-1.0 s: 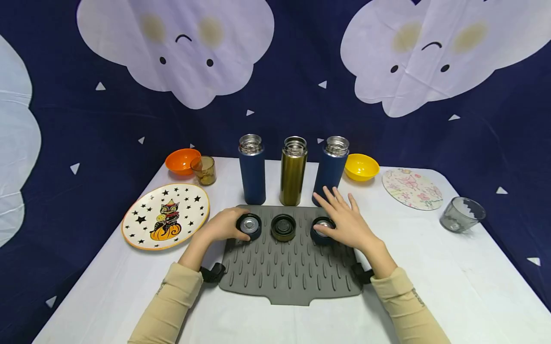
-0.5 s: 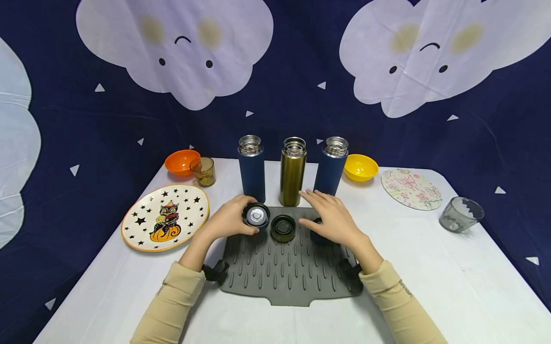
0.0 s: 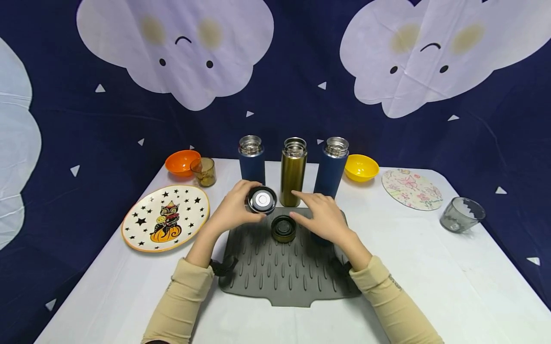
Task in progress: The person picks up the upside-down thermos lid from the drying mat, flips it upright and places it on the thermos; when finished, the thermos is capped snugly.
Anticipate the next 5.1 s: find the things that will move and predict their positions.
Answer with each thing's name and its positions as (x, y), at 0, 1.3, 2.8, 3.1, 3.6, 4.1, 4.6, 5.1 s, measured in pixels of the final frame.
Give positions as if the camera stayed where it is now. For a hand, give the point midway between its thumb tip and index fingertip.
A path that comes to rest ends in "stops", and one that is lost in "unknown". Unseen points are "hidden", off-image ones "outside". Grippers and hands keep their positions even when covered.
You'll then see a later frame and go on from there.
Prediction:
blue thermos lid: (262, 200) (263, 192) (235, 135) (244, 133) (247, 137) (250, 140) stops
left hand: (264, 201) (265, 190) (241, 134) (248, 130) (251, 133) (253, 134) (249, 140) (242, 136)
right hand: (292, 203) (278, 191) (260, 168) (258, 160) (253, 157) unknown

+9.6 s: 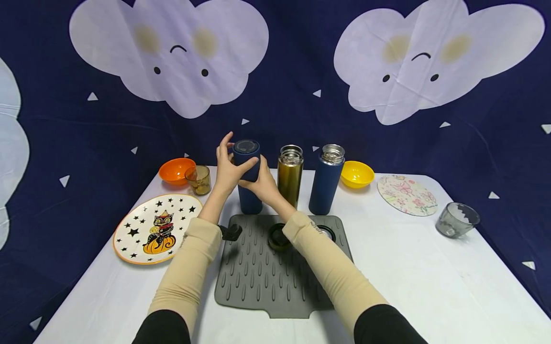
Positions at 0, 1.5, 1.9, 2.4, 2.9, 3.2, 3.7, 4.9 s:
left hand: (244, 144) (246, 150) (245, 150) (245, 150) (246, 150) (246, 152) (243, 156) (282, 221)
right hand: (248, 165) (249, 166) (249, 165) (248, 166) (261, 182) (281, 193) (319, 206) (337, 231)

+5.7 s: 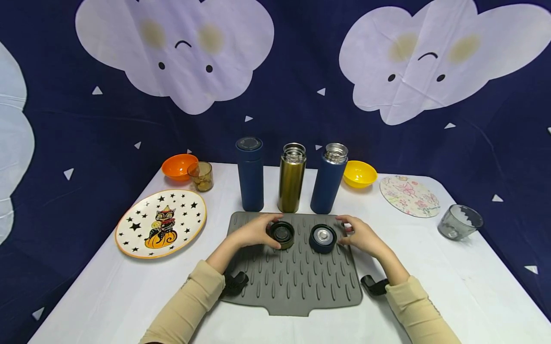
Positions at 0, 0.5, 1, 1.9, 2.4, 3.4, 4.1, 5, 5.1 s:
gold thermos lid: (282, 234) (282, 235) (283, 229) (286, 196) (285, 195) (286, 196) (282, 186) (295, 145) (294, 147)
left hand: (283, 231) (283, 234) (285, 228) (287, 196) (286, 195) (287, 193) (284, 182) (296, 140) (296, 141)
right hand: (338, 230) (339, 233) (340, 230) (303, 195) (297, 197) (295, 204) (297, 190) (296, 167) (295, 166)

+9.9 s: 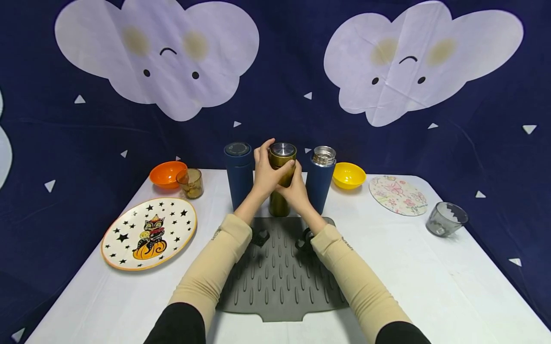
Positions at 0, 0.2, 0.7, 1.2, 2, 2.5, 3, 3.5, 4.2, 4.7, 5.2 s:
left hand: (283, 149) (280, 149) (279, 149) (280, 150) (280, 151) (284, 150) (287, 154) (287, 154) (292, 181) (320, 232) (318, 239)
right hand: (284, 170) (284, 170) (284, 170) (284, 170) (284, 171) (285, 170) (284, 171) (307, 190) (327, 216) (329, 223) (329, 225)

